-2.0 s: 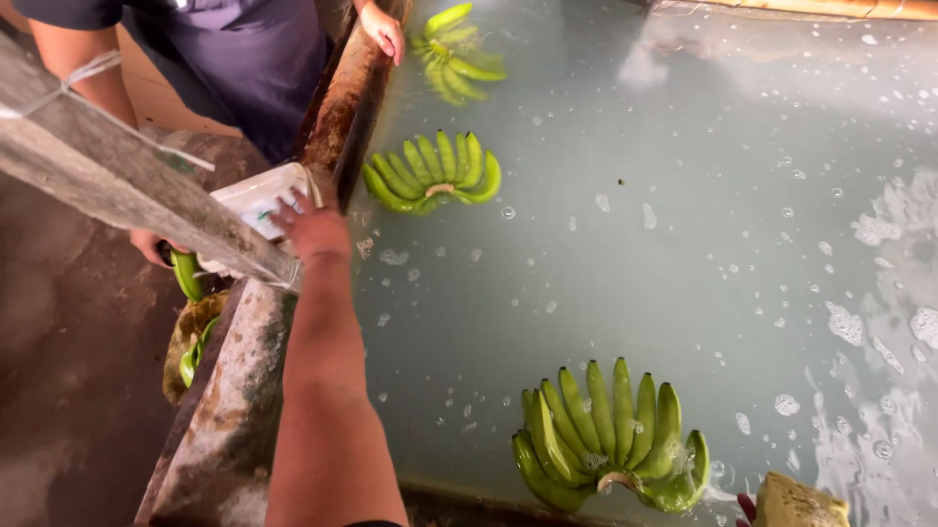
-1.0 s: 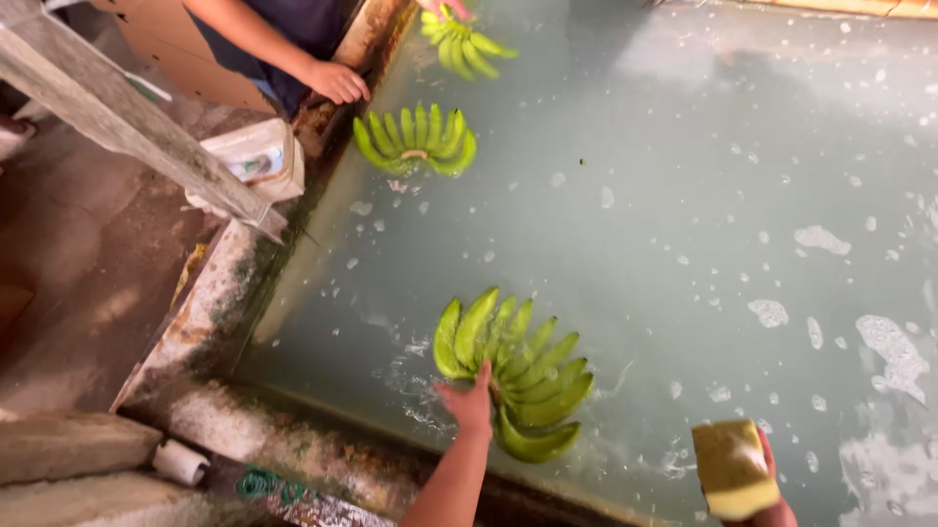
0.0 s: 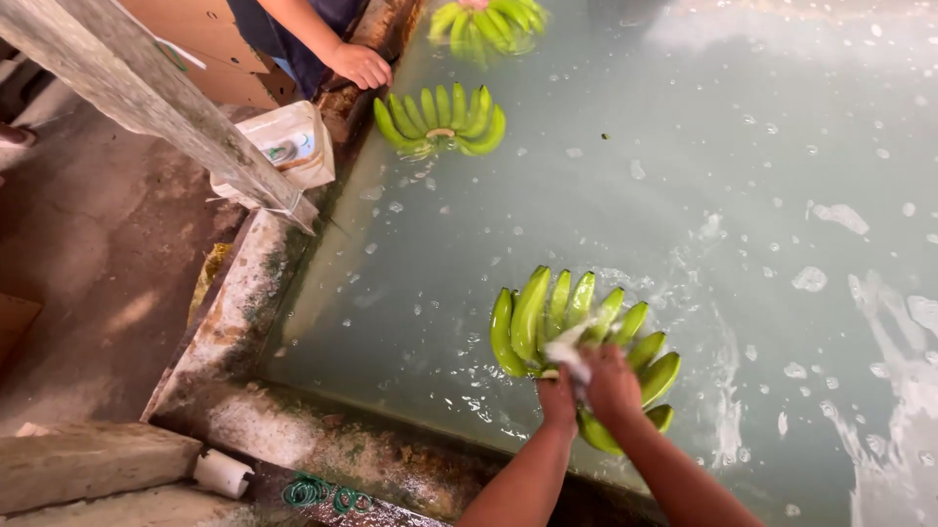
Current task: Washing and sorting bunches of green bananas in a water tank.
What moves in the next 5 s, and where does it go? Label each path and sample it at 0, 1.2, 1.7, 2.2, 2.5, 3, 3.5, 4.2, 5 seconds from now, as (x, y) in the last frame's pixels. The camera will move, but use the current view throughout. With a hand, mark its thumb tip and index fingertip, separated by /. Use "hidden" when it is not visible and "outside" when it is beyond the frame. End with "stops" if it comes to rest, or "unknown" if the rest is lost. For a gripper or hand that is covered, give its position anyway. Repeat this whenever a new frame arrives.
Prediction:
large bunch of green bananas: (579, 348) (617, 378) (626, 375) (620, 376) (606, 371) (576, 370) (565, 366) (580, 416) (591, 402)
yellow sponge: (572, 348) (569, 328) (608, 276) (618, 275) (600, 347) (586, 403) (707, 330) (608, 379) (575, 381)
left hand: (564, 360)/(559, 360) (602, 386)/(593, 376) (613, 383)/(599, 373) (616, 388)/(612, 375) (600, 384)/(582, 369) (547, 365)/(543, 395) (549, 386)/(553, 381) (561, 379)/(570, 387) (538, 390)/(557, 397)
right hand: (600, 374)/(594, 344) (593, 311)/(576, 301) (601, 289)/(588, 270) (609, 292)/(600, 271) (618, 352)/(603, 328) (591, 413)/(580, 385) (712, 329)/(714, 316) (608, 395)/(618, 374) (577, 398)/(575, 375)

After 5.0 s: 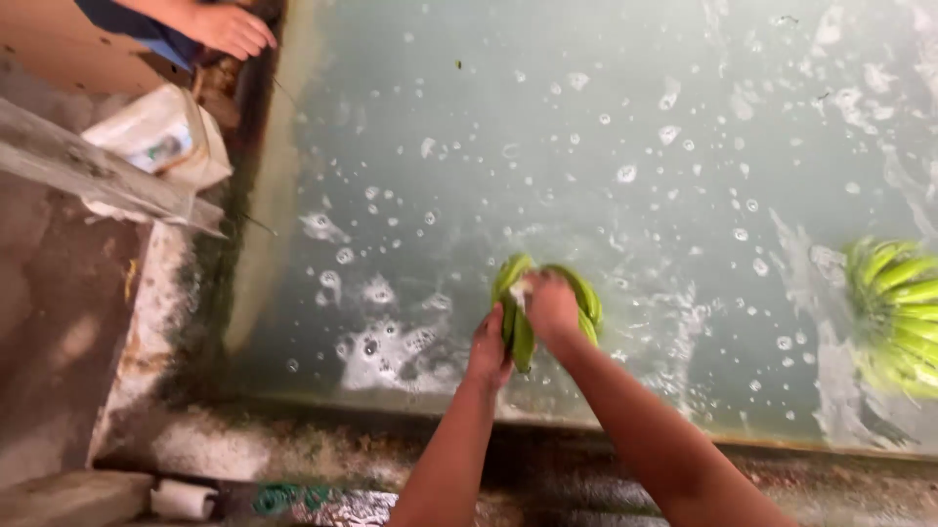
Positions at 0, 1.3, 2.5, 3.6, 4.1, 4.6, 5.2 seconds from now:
yellow sponge: (523, 291) (614, 294) (586, 294) (643, 258) (668, 331) (605, 298) (605, 345)
left hand: (492, 309)/(512, 310) (494, 298)/(518, 304) (505, 294)/(519, 297) (541, 315)/(561, 323) (522, 308)/(550, 312) (544, 313)/(546, 307) (543, 281)/(555, 294)
right hand: (528, 306)/(523, 286) (612, 284)/(624, 271) (552, 321)/(558, 290) (616, 284)/(624, 259) (652, 342)/(646, 327) (589, 319)/(581, 295) (578, 355)/(584, 347)

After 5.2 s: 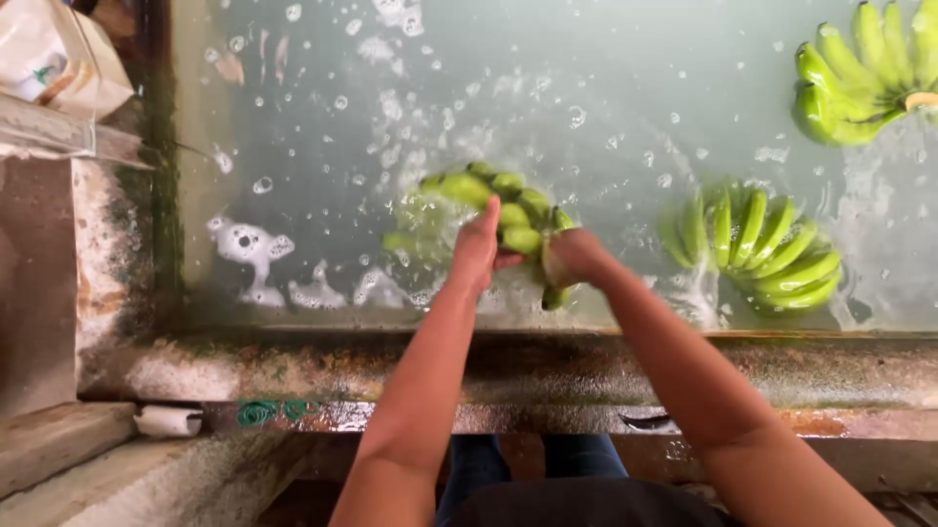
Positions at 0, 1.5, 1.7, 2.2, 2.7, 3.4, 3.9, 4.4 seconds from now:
large bunch of green bananas: (491, 222) (465, 251) stops
yellow sponge: (554, 261) (26, 96) outside stops
left hand: (492, 194)/(510, 206) (96, 95)/(103, 93) (176, 235)/(167, 221) (282, 391)/(266, 383) (234, 403)/(226, 401) (320, 346)/(315, 339) (513, 291)/(513, 290) (504, 286)/(507, 291)
right hand: (542, 267)/(550, 257) (549, 308)/(553, 297) (554, 306)/(557, 298) (557, 316)/(560, 304) (601, 341)/(599, 326) (568, 317)/(566, 299) (531, 270)/(527, 267) (538, 262)/(539, 250)

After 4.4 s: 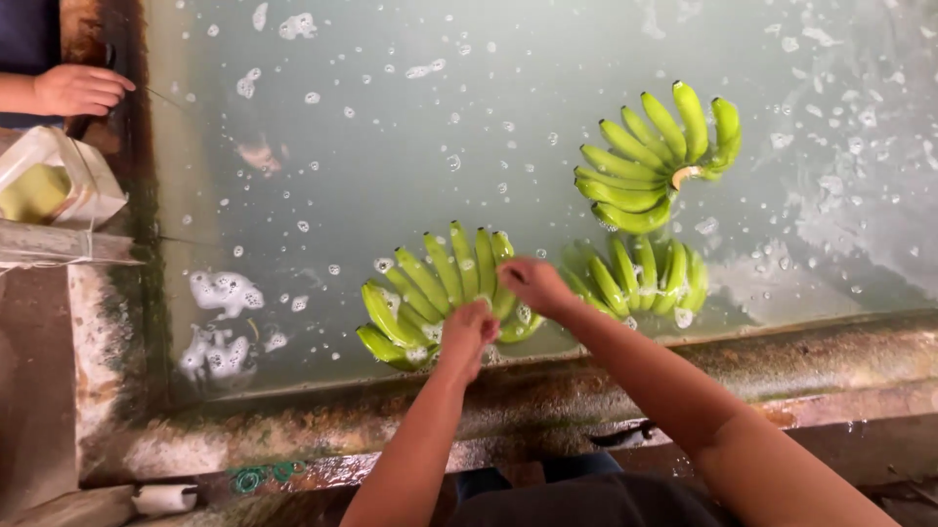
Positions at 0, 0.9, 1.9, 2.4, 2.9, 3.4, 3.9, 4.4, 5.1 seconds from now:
large bunch of green bananas: (443, 290) (394, 246) (373, 233) (370, 235) (382, 216) (269, 116) stops
bunch of green bananas: (657, 157) (657, 157) (657, 157) (657, 157) (657, 157) (552, 152) (490, 179) (445, 196) (431, 198)
left hand: (477, 306)/(482, 311) (405, 277)/(393, 279) (415, 262)/(403, 258) (420, 264)/(408, 265) (392, 250)/(399, 245) (595, 183)/(570, 143) (474, 178)/(476, 169) (371, 217)/(413, 184) (365, 242)/(413, 209)
right hand: (502, 279)/(503, 269) (471, 235)/(426, 212) (446, 220)/(433, 175) (439, 247)/(431, 216) (660, 293)/(668, 285) (677, 311)/(688, 313) (669, 311)/(681, 316) (678, 297)/(690, 308) (686, 288)/(697, 298)

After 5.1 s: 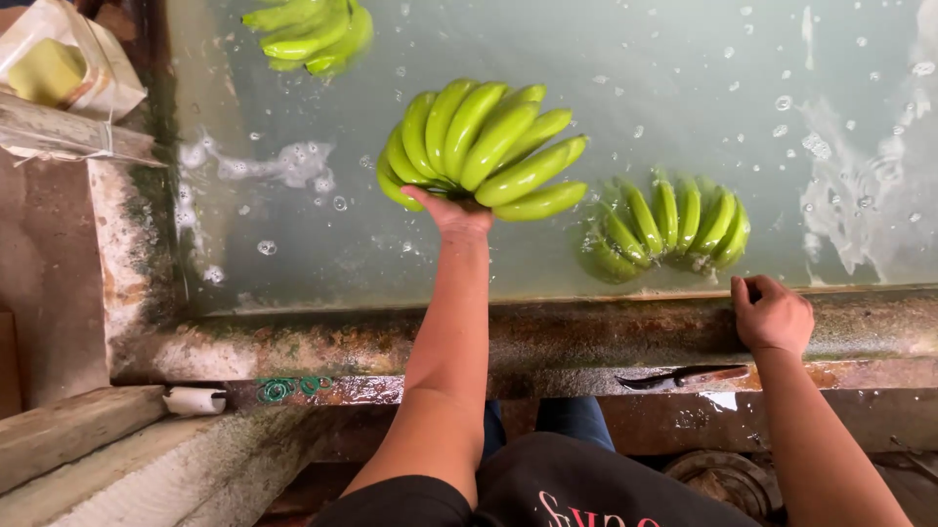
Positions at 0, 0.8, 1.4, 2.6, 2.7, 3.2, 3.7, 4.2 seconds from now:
bunch of green bananas: (481, 149) (480, 170) (499, 183) (449, 229) (440, 227) (472, 244) stops
curved knife with wooden handle: (682, 378) (682, 378) (682, 378) (536, 229) (517, 222) (575, 260) (570, 144) (525, 134)
single green banana: hidden hidden hidden (393, 216) (389, 215) (306, 337) outside outside
left hand: (396, 189)/(449, 156) (475, 169)/(459, 169) (502, 196)/(496, 165) (415, 228)/(385, 218) (412, 229)/(391, 219) (291, 344)/(286, 333) outside outside
right hand: (736, 277)/(744, 289) (772, 287)/(774, 288) (679, 400)/(680, 386) (468, 231)/(474, 228) (448, 230)/(455, 225) (522, 240)/(531, 240) (567, 168)/(549, 143) (490, 131)/(477, 120)

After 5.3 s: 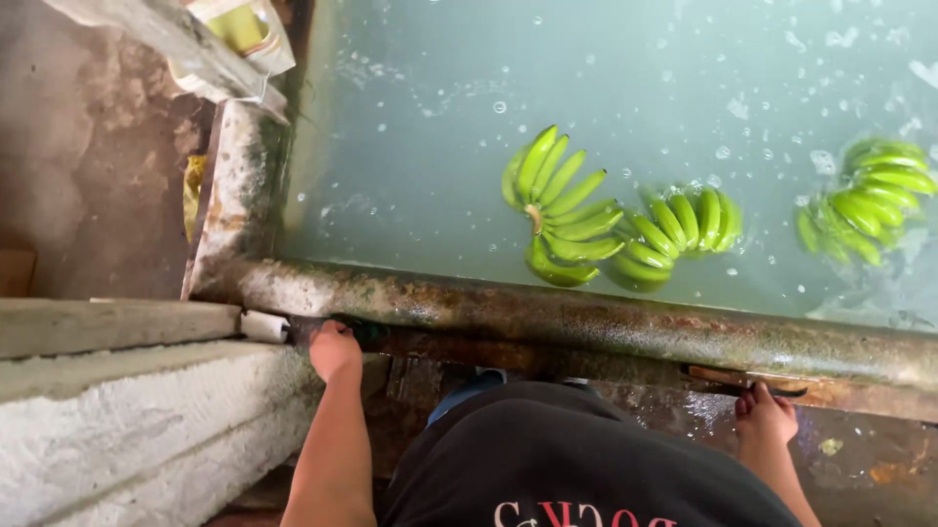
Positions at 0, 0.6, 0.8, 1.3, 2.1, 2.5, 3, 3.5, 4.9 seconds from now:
bunch of green bananas: (561, 205) (561, 205) (561, 205) (561, 205) (549, 183) (541, 184) (535, 176) (508, 176) (463, 98)
bunch of green bananas: (674, 231) (674, 231) (674, 231) (674, 231) (674, 231) (674, 231) (674, 231) (674, 231) (596, 206)
left hand: (346, 329)/(338, 327) (378, 300)/(378, 288) (542, 265)/(551, 256) (560, 242)/(559, 244) (531, 221)/(525, 212) (528, 218)/(520, 207) (533, 206)/(502, 194) (494, 199)/(496, 210) (576, 214)/(566, 211)
right hand: (759, 383)/(777, 391) (854, 379)/(894, 379) (650, 287)/(644, 271) (572, 254)/(560, 251) (583, 191)/(567, 161) (567, 182)/(547, 158) (516, 194)/(496, 177) (722, 208)/(723, 186) (750, 291)/(755, 296)

